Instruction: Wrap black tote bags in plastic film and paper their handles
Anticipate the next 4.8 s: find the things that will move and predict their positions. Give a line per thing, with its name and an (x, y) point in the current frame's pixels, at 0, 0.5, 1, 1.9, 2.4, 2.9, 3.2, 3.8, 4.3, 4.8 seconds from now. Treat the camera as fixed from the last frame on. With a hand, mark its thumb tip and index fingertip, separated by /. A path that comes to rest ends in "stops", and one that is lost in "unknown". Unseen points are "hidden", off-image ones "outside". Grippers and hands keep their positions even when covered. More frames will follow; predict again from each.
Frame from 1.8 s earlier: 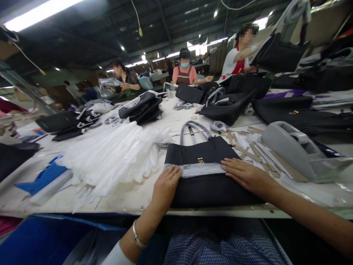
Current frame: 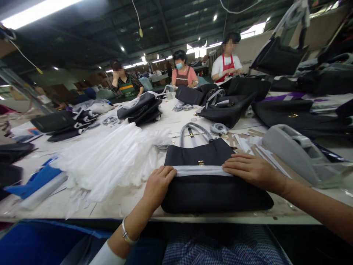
clear plastic film band: (200, 171) (203, 173) (202, 171) (196, 172) (196, 173) (195, 173) (194, 173) (193, 173) (195, 173) (190, 172)
piece of clear tape: hidden hidden hidden hidden hidden hidden outside outside (322, 174) (214, 170)
left hand: (171, 175)/(177, 173) (175, 177)/(180, 174) (179, 176)/(184, 171) (217, 196)/(219, 176) (214, 194)/(219, 176) (214, 194)/(219, 175) (214, 194)/(219, 175) (215, 194)/(219, 175) (215, 194)/(216, 176) (214, 195)/(216, 176)
right hand: (235, 171)/(223, 173) (243, 171)/(225, 166) (236, 171)/(223, 172) (239, 182)/(230, 173) (318, 144)/(316, 149) unknown

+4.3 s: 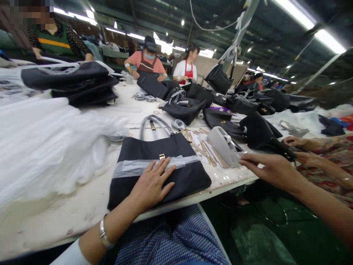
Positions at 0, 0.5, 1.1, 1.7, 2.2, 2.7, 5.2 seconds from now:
piece of clear tape: (237, 158) (175, 161) (177, 163) hidden hidden hidden hidden
left hand: (173, 184)/(176, 167) (173, 184)/(175, 167) (174, 185)/(176, 167) (174, 185)/(177, 167) (175, 185)/(177, 167) (145, 185)/(145, 166) unknown
right hand: (243, 165)/(239, 162) (175, 161)/(181, 164) (178, 162)/(189, 164) (194, 154)/(192, 148) (202, 169)/(198, 158) (186, 178)/(181, 162) unknown

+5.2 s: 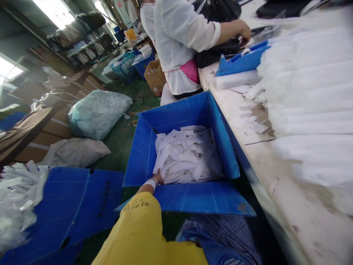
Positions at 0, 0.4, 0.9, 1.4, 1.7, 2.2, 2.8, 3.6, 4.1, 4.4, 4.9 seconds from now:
black tote bag: outside outside outside outside outside outside outside outside (279, 238) (269, 238) (263, 232)
bunch of white foam sheets: (174, 171) (169, 170) (132, 135) hidden hidden hidden hidden hidden hidden hidden hidden
left hand: (164, 181)/(161, 175) (157, 173)/(155, 172) (121, 174)/(125, 155) unknown

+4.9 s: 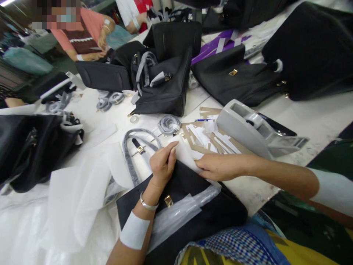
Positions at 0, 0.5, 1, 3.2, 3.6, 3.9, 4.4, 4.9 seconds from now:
black tote bag: (182, 212) (188, 204) (184, 206) (183, 209) (183, 211) (178, 208) stops
white foam strip: (186, 155) (182, 151) (190, 161) (204, 176) (212, 181) (224, 192) (219, 192) (218, 180)
left hand: (173, 151)/(176, 144) (172, 149)/(175, 140) (173, 148)/(176, 140) (178, 151)/(181, 142) (184, 152)/(184, 146) (210, 178)/(211, 161) (213, 195)/(212, 181) (209, 164)/(202, 170)
right hand: (202, 174)/(204, 177) (184, 161)/(184, 162) (205, 170)/(204, 169) (226, 193)/(223, 199) (233, 201)/(237, 207) (242, 204)/(230, 201) (230, 187)/(223, 189) (231, 185)/(221, 170)

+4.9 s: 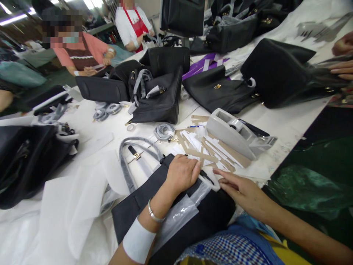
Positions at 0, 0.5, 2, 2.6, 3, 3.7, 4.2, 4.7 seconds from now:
black tote bag: (174, 213) (175, 218) (185, 232) (185, 232) (185, 232) (173, 208) (162, 224) (155, 237)
white foam strip: hidden hidden (89, 189) (89, 171) (96, 201) (71, 242) (72, 234) (104, 236)
left hand: (201, 164)/(196, 170) (199, 162)/(201, 155) (103, 199)/(95, 187) (94, 197)/(95, 184) (98, 261)/(96, 237) (90, 248)/(96, 232) (92, 238)/(98, 228) (120, 241)/(122, 241)
right hand: (222, 182)/(213, 170) (210, 194)/(202, 172) (158, 208)/(153, 201) (145, 216)/(133, 206) (88, 248)/(92, 202) (113, 216)/(123, 209) (108, 212)/(118, 209) (102, 226)/(93, 243)

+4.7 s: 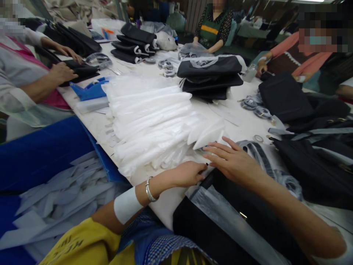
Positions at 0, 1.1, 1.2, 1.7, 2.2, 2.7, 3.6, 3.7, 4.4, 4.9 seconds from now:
black tote bag: (234, 221) (240, 213) (241, 213) (242, 208) (235, 213) (242, 218) (236, 240) stops
white foam strip: (203, 162) (189, 195) (190, 194) (187, 194) (198, 201) (191, 191) hidden hidden (194, 188) (194, 188)
left hand: (204, 176)/(205, 179) (188, 211)/(191, 201) (187, 211)/(190, 200) (168, 214)/(168, 217) (174, 206)/(182, 212) (174, 196)/(181, 194) (204, 195)/(212, 185) (201, 195)/(209, 185) (225, 239)/(238, 228) (230, 243)/(238, 225)
right hand: (215, 162)/(204, 158) (199, 196)/(199, 199) (201, 192)/(200, 195) (204, 181)/(198, 179) (217, 192)/(211, 195) (204, 192)/(190, 171) (225, 230)/(225, 202) (226, 234)/(225, 204) (236, 168)/(239, 167) (251, 199)/(245, 180)

